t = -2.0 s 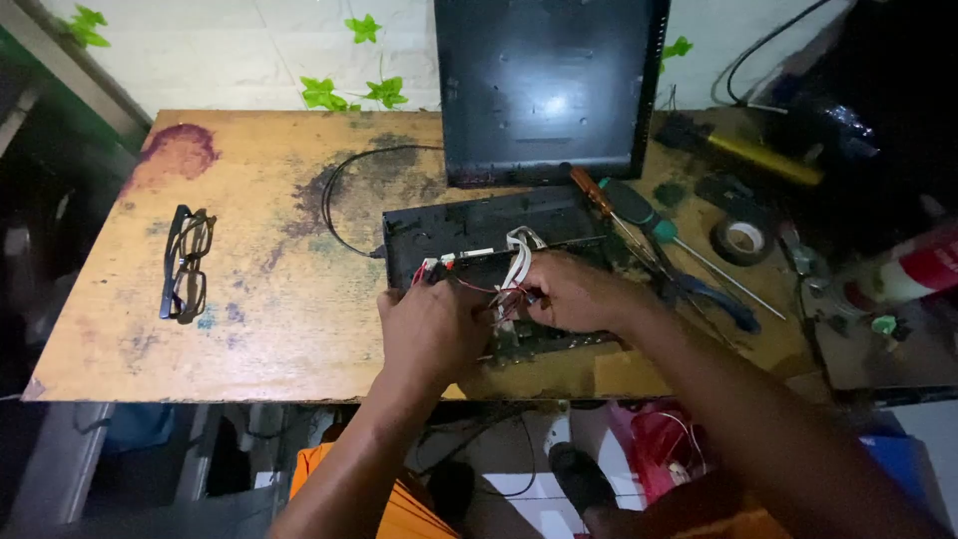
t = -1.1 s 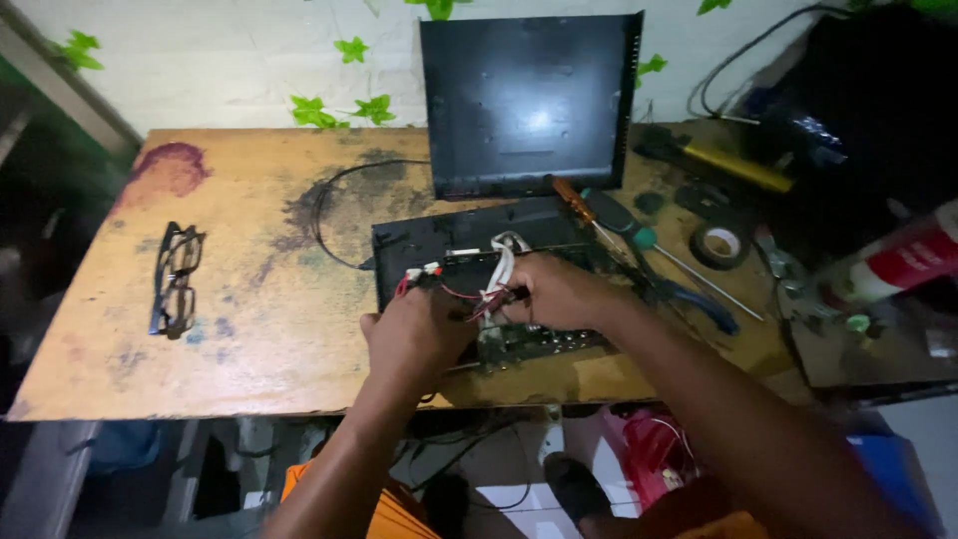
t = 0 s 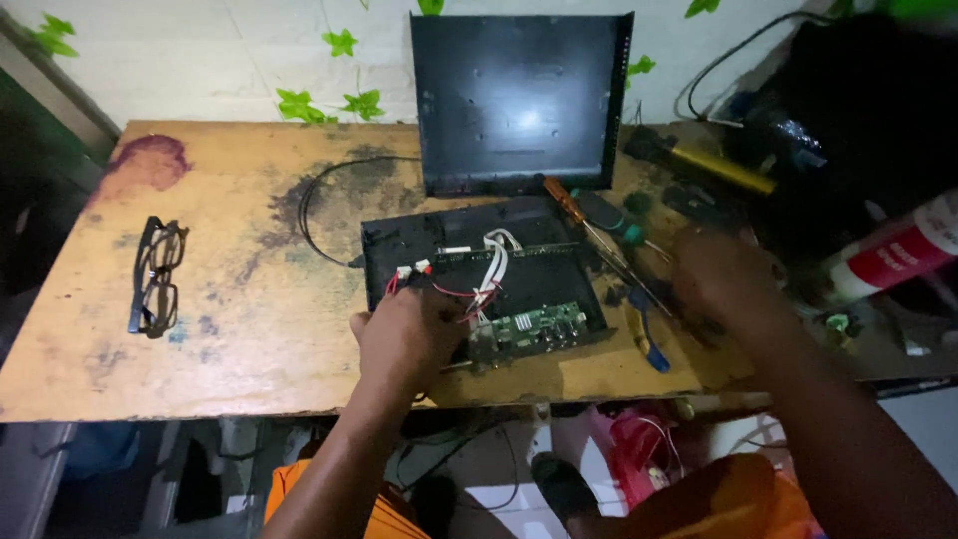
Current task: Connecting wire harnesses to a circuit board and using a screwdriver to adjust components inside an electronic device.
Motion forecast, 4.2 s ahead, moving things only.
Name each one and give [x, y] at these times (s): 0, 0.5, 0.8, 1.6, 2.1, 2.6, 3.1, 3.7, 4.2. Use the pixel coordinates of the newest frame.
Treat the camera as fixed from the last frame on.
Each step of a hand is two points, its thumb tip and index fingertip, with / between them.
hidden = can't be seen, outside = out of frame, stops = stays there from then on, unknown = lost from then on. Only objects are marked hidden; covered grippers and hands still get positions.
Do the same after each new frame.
green and black screwdriver: [638, 237] [777, 244] [666, 259] [636, 274] [633, 277] [629, 285] [619, 286] [615, 274] [612, 272]
left hand: [462, 309]/[455, 328] [457, 325]/[443, 350] [466, 318]/[448, 326] [470, 322]/[449, 333] [466, 319]/[449, 331] [470, 318]/[450, 333] [462, 320]/[448, 332] [470, 317]/[446, 331] [473, 321]/[455, 329]
right hand: [664, 264]/[677, 251] [707, 239]/[684, 257] [591, 286]/[589, 283] [555, 296]/[547, 289] [550, 300]/[543, 293] [549, 306]/[542, 297] [539, 309]/[531, 300] [536, 297]/[532, 292] [536, 297]/[533, 294]

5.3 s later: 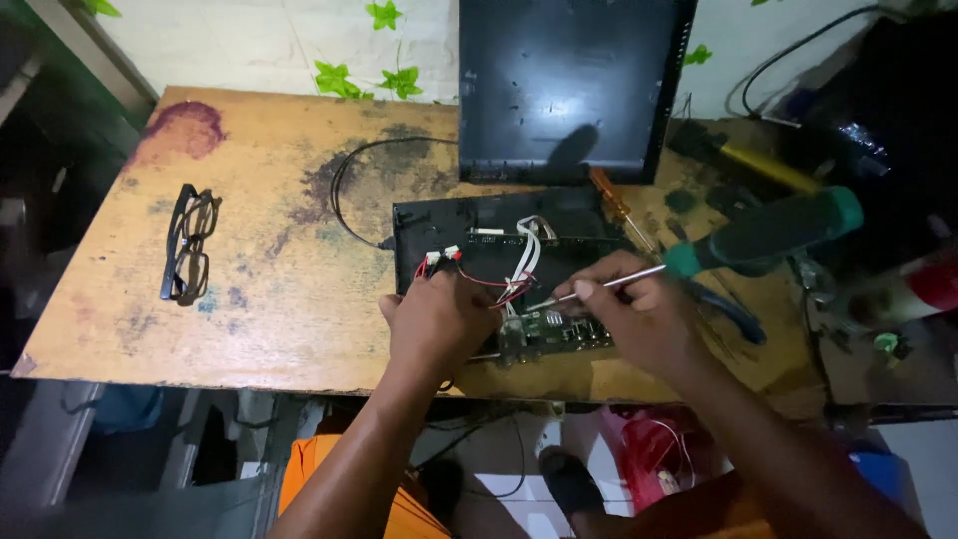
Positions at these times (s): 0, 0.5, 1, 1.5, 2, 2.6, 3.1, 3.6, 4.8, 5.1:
green and black screwdriver: [677, 262] [658, 231] [654, 253] [662, 250] [655, 257] [668, 251] [655, 272] [664, 267] [651, 188] [559, 231]
left hand: [495, 306]/[485, 313] [499, 307]/[484, 315] [505, 310]/[478, 322] [503, 310]/[480, 319] [497, 307]/[475, 317] [501, 302]/[473, 314] [495, 306]/[474, 312] [499, 306]/[482, 314] [504, 315]/[496, 316] [509, 303]/[506, 305]
right hand: [579, 280]/[576, 283] [577, 265]/[577, 268] [569, 282]/[569, 283] [574, 275]/[572, 279] [569, 278]/[568, 283] [576, 275]/[576, 279] [571, 285]/[570, 288] [569, 286]/[570, 285] [620, 247]/[604, 236] [565, 288]/[550, 273]

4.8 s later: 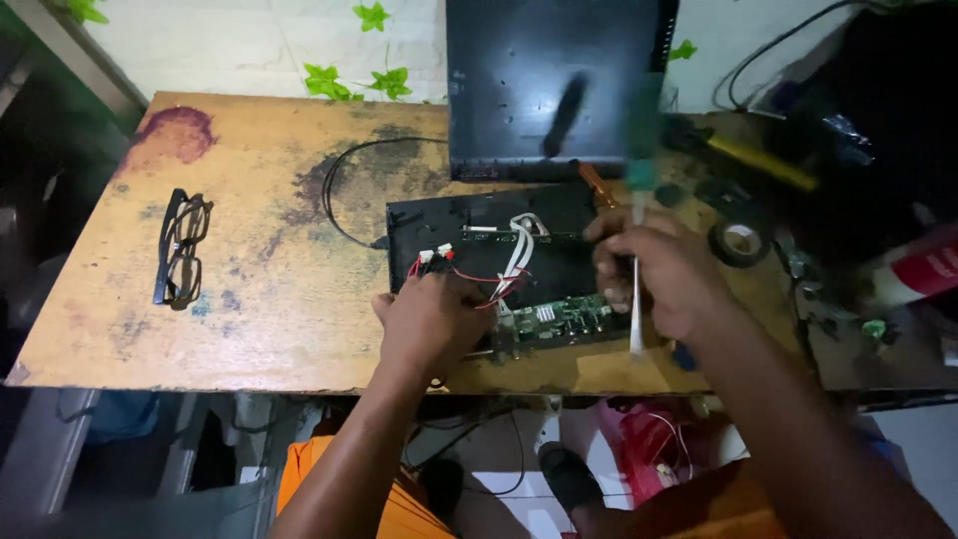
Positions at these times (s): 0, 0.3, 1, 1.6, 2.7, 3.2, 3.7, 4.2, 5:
green and black screwdriver: [639, 181] [550, 226] [557, 230] [561, 229] [561, 229] [559, 232] [531, 259] [525, 263] [534, 252]
left hand: [497, 310]/[489, 311] [501, 298]/[499, 301] [493, 321]/[480, 312] [473, 308]/[477, 303] [489, 316]/[497, 303] [508, 315]/[504, 304] [518, 295]/[513, 294] [516, 291]/[513, 308] [505, 289]/[502, 277]
right hand: [610, 240]/[594, 230] [556, 282]/[542, 267] [555, 275]/[551, 266] [560, 276]/[553, 267] [564, 276]/[555, 269] [563, 280]/[556, 274] [546, 308]/[544, 294] [546, 304]/[539, 298] [554, 297]/[545, 295]

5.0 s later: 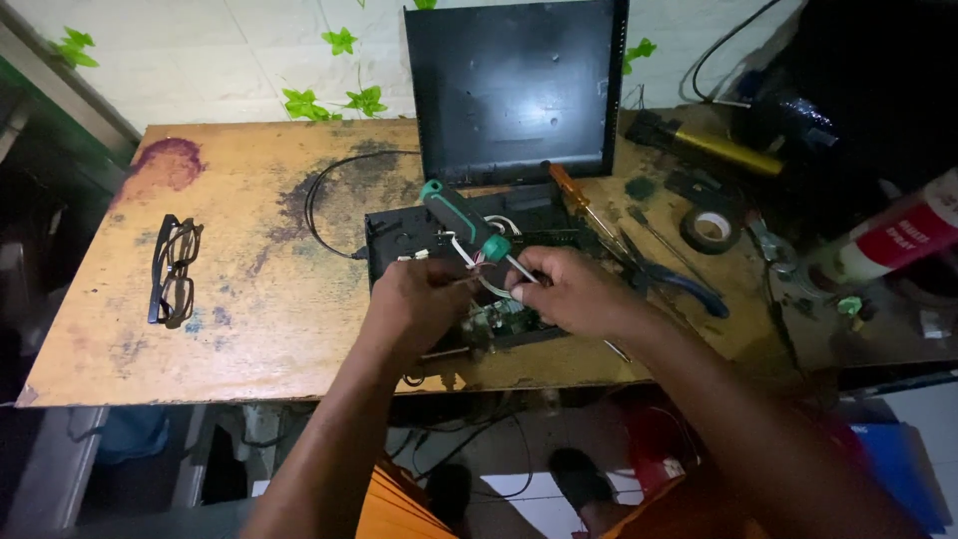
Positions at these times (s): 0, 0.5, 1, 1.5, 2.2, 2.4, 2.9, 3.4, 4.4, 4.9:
green and black screwdriver: [500, 252] [496, 249] [480, 250] [477, 247] [466, 252] [461, 250] [459, 249] [464, 245] [460, 250] [456, 250]
left hand: [474, 289]/[473, 278] [474, 279]/[463, 285] [481, 288]/[467, 286] [478, 287]/[462, 281] [480, 338]/[454, 316] [481, 309]/[455, 308] [489, 310]/[446, 294] [471, 301]/[458, 290] [470, 301]/[458, 301] [488, 318]/[466, 304]
right hand: [521, 293]/[514, 292] [511, 292]/[510, 286] [500, 297]/[500, 285] [495, 301]/[497, 281] [506, 291]/[491, 282] [500, 287]/[484, 281] [493, 285]/[482, 283] [498, 285]/[488, 277] [491, 291]/[485, 280] [490, 292]/[481, 279]

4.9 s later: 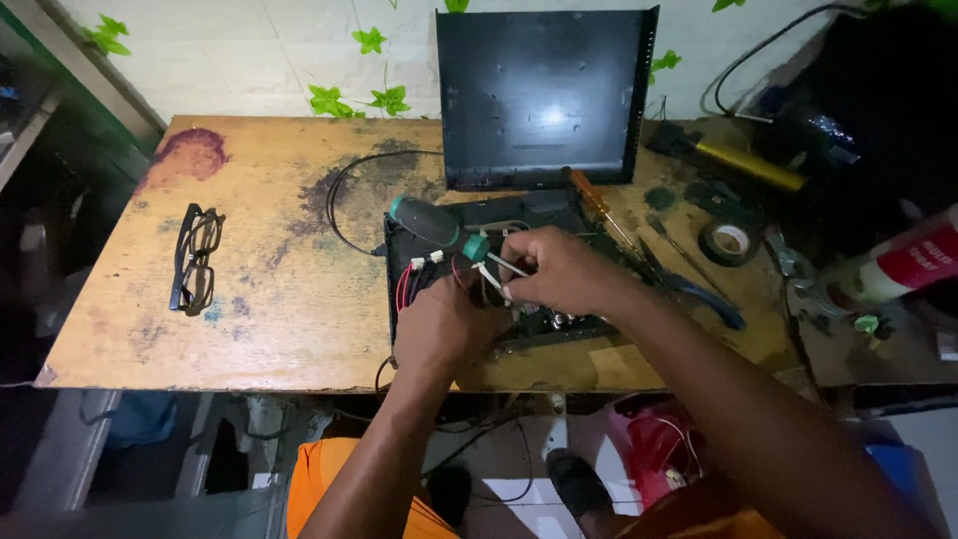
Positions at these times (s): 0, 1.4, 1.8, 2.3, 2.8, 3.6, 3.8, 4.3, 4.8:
green and black screwdriver: [479, 250] [544, 212] [588, 212] [566, 226] [615, 204] [605, 206] stops
left hand: [511, 318]/[487, 304] [505, 306]/[490, 299] [499, 307]/[489, 302] [493, 310]/[483, 303] [498, 308]/[485, 304] [492, 310]/[484, 300] [491, 315]/[481, 306] [496, 308]/[482, 308] [494, 304]/[486, 300]
right hand: [511, 293]/[503, 279] [558, 256]/[561, 244] [603, 228]/[612, 242] [583, 247]/[589, 262] [638, 235]/[637, 234] [616, 236]/[627, 229] [616, 229]/[624, 226] [518, 302]/[511, 290] [515, 294]/[510, 291]

